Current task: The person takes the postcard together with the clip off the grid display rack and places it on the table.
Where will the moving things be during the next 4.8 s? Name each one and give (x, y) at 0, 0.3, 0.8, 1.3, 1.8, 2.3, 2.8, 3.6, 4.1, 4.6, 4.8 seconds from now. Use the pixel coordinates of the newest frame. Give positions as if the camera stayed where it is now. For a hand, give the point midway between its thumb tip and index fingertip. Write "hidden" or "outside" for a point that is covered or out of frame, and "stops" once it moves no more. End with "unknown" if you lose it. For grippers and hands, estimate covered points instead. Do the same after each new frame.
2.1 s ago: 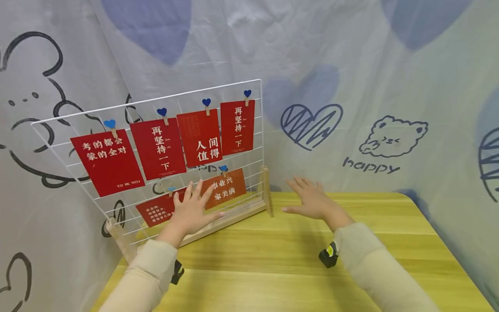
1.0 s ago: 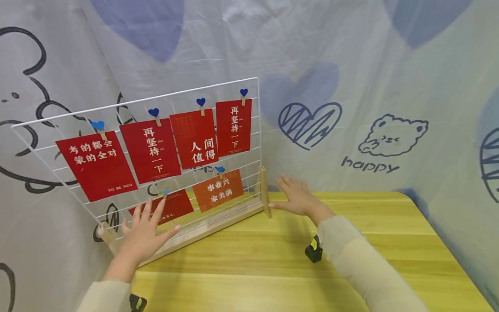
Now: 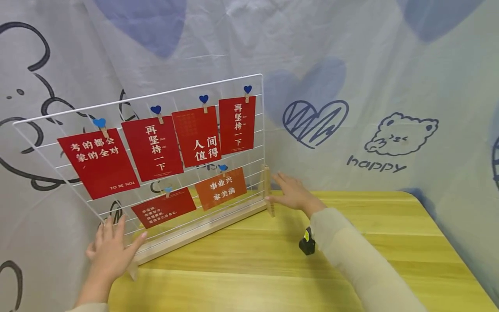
left hand: (138, 219) (134, 221) (128, 220) (127, 219) (126, 218) (123, 216) stops
right hand: (265, 184) (262, 182) (256, 178) (255, 175) stops

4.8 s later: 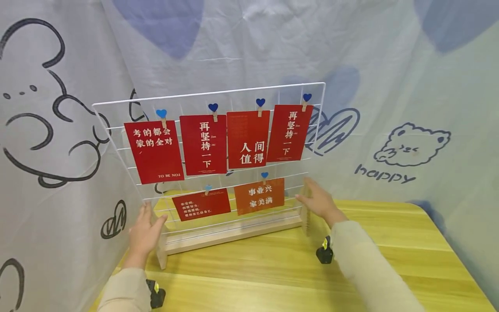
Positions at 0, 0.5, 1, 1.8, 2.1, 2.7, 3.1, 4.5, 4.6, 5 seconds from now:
white wire grid rack with wooden base: (221, 166) (224, 166) (225, 166) (227, 166) (228, 165) stops
red postcard printed TO BE NO.1: (154, 152) (156, 151) (157, 151) (158, 150) (159, 149) stops
wooden clip with light blue heart: (162, 117) (163, 117) (165, 116) (166, 115) (167, 115) stops

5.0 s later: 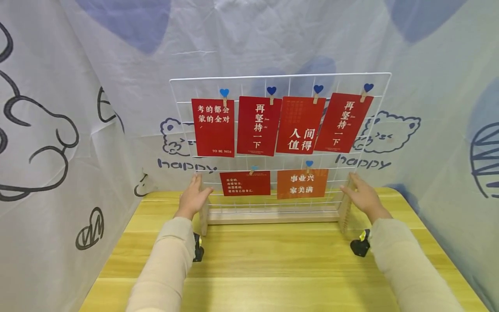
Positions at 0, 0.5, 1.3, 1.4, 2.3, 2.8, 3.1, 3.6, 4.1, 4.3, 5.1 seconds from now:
left hand: (207, 177) (207, 178) (207, 179) (207, 179) (201, 175) (200, 168) (202, 164) (201, 160) (198, 155) (198, 152) (198, 150)

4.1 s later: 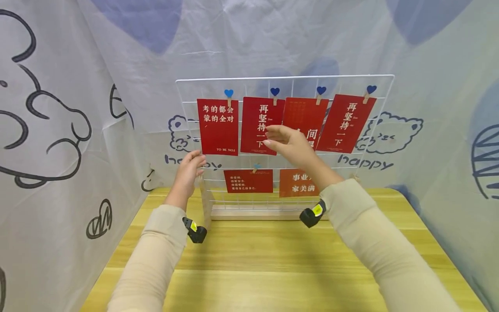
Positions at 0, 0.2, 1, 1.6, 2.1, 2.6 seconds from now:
right hand: (263, 136) (258, 129) (246, 105) (238, 99) (235, 93) unknown

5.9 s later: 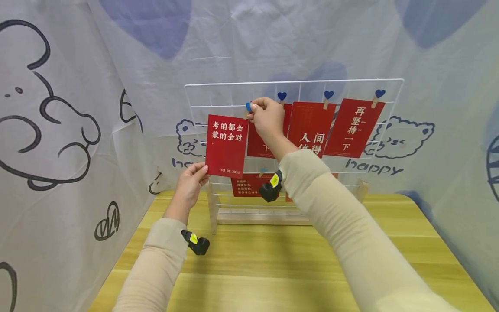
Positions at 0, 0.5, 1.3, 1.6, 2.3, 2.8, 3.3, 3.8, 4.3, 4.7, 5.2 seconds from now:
red postcard printed TO BE NO.1: (226, 146) (228, 153) (230, 169) (229, 179) (223, 193) (222, 204) (220, 215) (218, 228) (217, 239) (216, 246) (215, 251)
wooden clip with light blue heart: (249, 110) (251, 119) (268, 140) (279, 151) (294, 169) (305, 183) (313, 195) (322, 208) (334, 222) (347, 232) (355, 243)
left hand: (209, 165) (210, 172) (212, 186) (212, 195) (208, 209) (207, 219) (207, 230) (206, 242) (204, 253) (204, 259) (200, 262)
right hand: (250, 107) (254, 116) (269, 137) (279, 147) (293, 165) (304, 177) (311, 190) (319, 203) (332, 216) (343, 225) (351, 235)

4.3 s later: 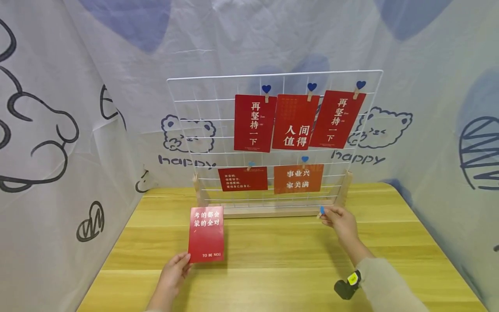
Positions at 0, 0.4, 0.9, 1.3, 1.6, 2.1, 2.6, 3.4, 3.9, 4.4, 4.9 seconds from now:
red postcard printed TO BE NO.1: (207, 234) (207, 241) (205, 246) (204, 249) (205, 251) stops
wooden clip with light blue heart: (321, 212) (334, 221) (341, 231) (346, 237) (350, 241) (354, 246) (352, 250) stops
left hand: (195, 249) (195, 255) (191, 258) (190, 261) (191, 261) (191, 261) (190, 266) (190, 267) (190, 266) (191, 266) (188, 263)
right hand: (319, 206) (330, 215) (337, 224) (341, 229) (345, 234) (350, 240) (350, 244) (349, 245) (347, 245) (350, 246) (353, 246)

